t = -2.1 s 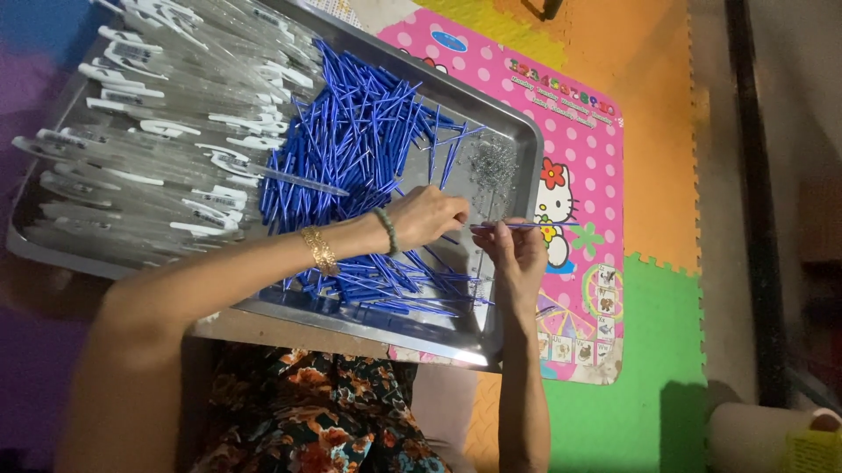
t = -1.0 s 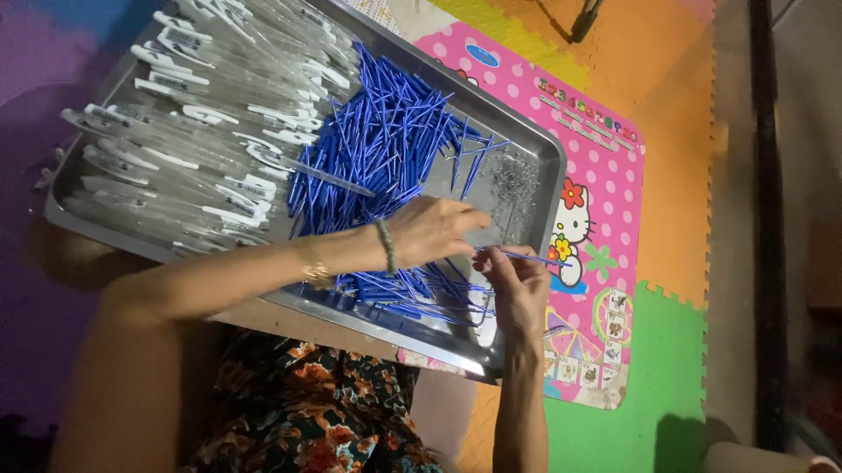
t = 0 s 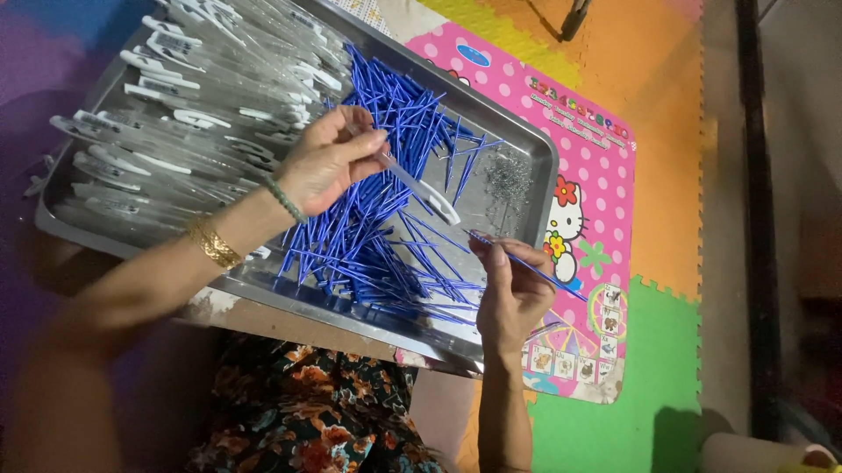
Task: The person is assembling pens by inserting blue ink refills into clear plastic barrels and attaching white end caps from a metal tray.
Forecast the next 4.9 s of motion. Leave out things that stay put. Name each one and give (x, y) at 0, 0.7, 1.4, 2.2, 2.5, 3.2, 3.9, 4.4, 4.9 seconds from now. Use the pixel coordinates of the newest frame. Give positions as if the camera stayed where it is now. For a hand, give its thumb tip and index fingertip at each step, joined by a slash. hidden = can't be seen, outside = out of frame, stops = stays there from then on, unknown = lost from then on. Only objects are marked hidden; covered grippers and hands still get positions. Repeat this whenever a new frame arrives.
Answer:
blue ink refill: (529, 265) (545, 252) hidden hidden hidden hidden hidden hidden hidden
clear pen barrel with white clip: (410, 181) (434, 224) (367, 139) (319, 158) (350, 173) (384, 188) (400, 227) (397, 251) (406, 241)
blue pen plunger: hidden hidden hidden hidden hidden (411, 214) (460, 227) (465, 245) (475, 230)
left hand: (383, 130)/(372, 119) (418, 230)/(427, 213) (368, 170)/(374, 155) (322, 184)/(327, 138) (354, 195)/(360, 165) (403, 208)/(406, 184) (404, 239)/(427, 211) (403, 271)/(435, 232) (408, 258)/(433, 229)
right hand: (496, 251)/(501, 246) (498, 241)/(508, 240) (433, 205)/(435, 183) (325, 205)/(329, 209) (380, 198)/(382, 192) (402, 226)/(409, 214) (474, 237)/(475, 225) (472, 252)/(473, 243) (477, 231)/(481, 212)

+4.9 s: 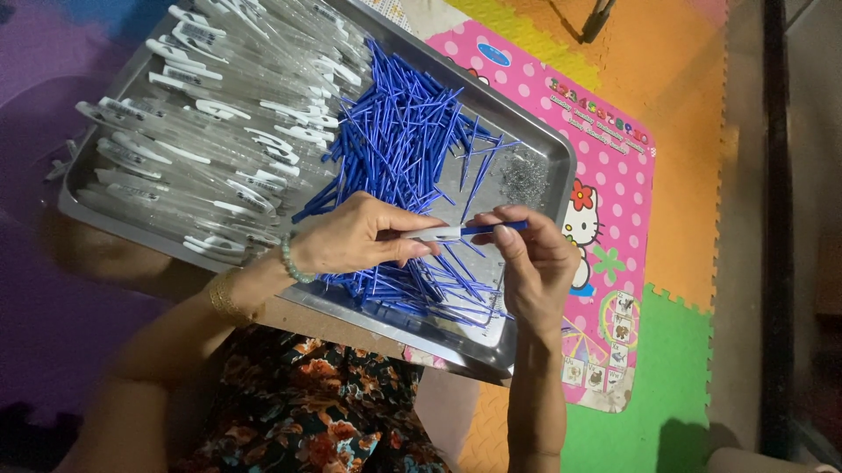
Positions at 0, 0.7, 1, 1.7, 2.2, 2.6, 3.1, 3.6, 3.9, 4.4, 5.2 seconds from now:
clear pen barrel with white clip: (424, 235) (425, 232) (428, 229) (435, 229) (434, 237) (436, 234) (435, 233) (439, 230) (441, 221) (441, 224) hidden
blue pen plunger: (493, 227) (489, 229) (491, 225) (476, 224) (477, 233) (477, 229) (478, 223) (478, 219) (483, 214) hidden hidden
left hand: (425, 253)/(450, 224) (426, 246)/(450, 224) (433, 244)/(452, 226) (439, 240)/(461, 221) (434, 252)/(458, 228) (434, 248)/(456, 225) (437, 248)/(457, 230) (435, 248)/(454, 226) (439, 239)/(451, 222) (436, 235)/(447, 220) (23, 173)/(47, 137)
right hand: (495, 228)/(499, 210) (487, 226)/(490, 219) (491, 224)/(518, 211) (479, 239)/(474, 219) (487, 230)/(481, 224) (476, 228)/(478, 225) (479, 226)/(476, 222) (487, 221)/(483, 215) (493, 216)/(496, 200) (490, 218)/(498, 207) (548, 263)/(551, 246)

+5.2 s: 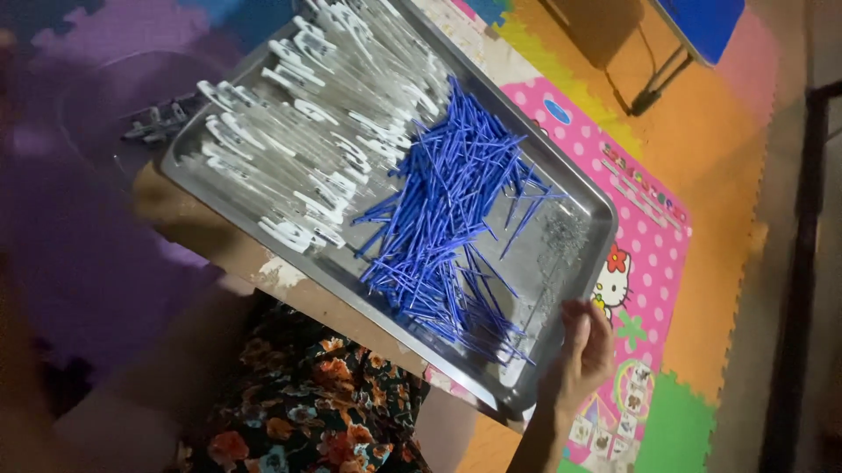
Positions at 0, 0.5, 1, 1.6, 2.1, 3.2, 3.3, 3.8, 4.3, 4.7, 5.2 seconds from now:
blue ink refill: (521, 226) (521, 226) (521, 226) (536, 247) (596, 286) (619, 293) (617, 292) (587, 291) (568, 288) (573, 284) (574, 272)
clear pen barrel with white clip: hidden hidden hidden hidden hidden hidden hidden hidden hidden (350, 164) (434, 221)
small metal spring: hidden hidden hidden hidden hidden (523, 261) (525, 263) (518, 271) (499, 279) (492, 269) (480, 242)
right hand: (582, 319)/(587, 303) (510, 300)/(518, 289) (499, 250)/(519, 235) (520, 287)/(527, 263) (535, 274)/(537, 272) (563, 277)/(566, 275) (556, 275)/(559, 273) (532, 276)/(533, 274) (516, 280)/(524, 278) (508, 271)/(517, 270) (490, 247)/(499, 247)

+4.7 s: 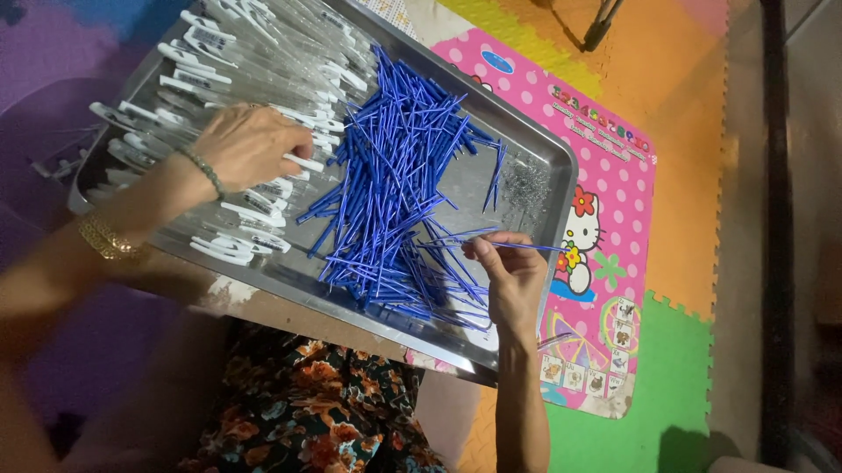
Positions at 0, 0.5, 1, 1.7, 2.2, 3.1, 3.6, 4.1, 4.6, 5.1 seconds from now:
blue ink refill: (516, 246) (498, 232) (502, 240) (507, 162) hidden hidden hidden hidden hidden hidden
clear pen barrel with white clip: (297, 160) (388, 204) (420, 224) (420, 222) (417, 210) (390, 183) (406, 185) (415, 200) (418, 218) (422, 235)
blue pen plunger: hidden hidden hidden hidden hidden (453, 186) (449, 217) (477, 209) (456, 219) (453, 233)
small metal spring: (458, 243) (436, 218) hidden hidden hidden hidden hidden hidden hidden hidden
left hand: (294, 167)/(295, 161) (389, 210)/(396, 202) (419, 231)/(430, 218) (433, 212)/(452, 197) (419, 206)/(442, 192) (404, 207)/(413, 189) (425, 205)/(420, 208) (422, 215)/(439, 190) (424, 225)/(451, 204) (423, 238)/(447, 231)
right hand: (474, 242)/(483, 239) (446, 221)/(456, 219) (445, 233)/(456, 227) (505, 224)/(509, 217) (498, 228)/(501, 219) (450, 198)/(451, 187) (448, 227)/(452, 211) (475, 220)/(473, 200) (458, 228)/(460, 216) (458, 240)/(454, 233)

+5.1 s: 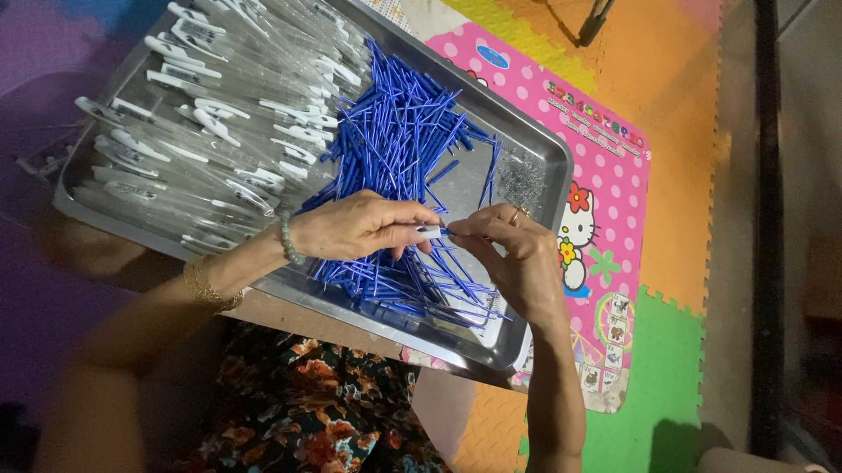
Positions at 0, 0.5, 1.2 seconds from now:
clear pen barrel with white clip: (418, 233) (426, 235) (438, 233)
blue pen plunger: (450, 231) (481, 228) (482, 222)
left hand: (419, 236)/(443, 229) (425, 233)/(457, 225) (435, 232)/(450, 248)
right hand: (455, 238)/(451, 231) (476, 229)/(482, 204) (465, 221)/(476, 205)

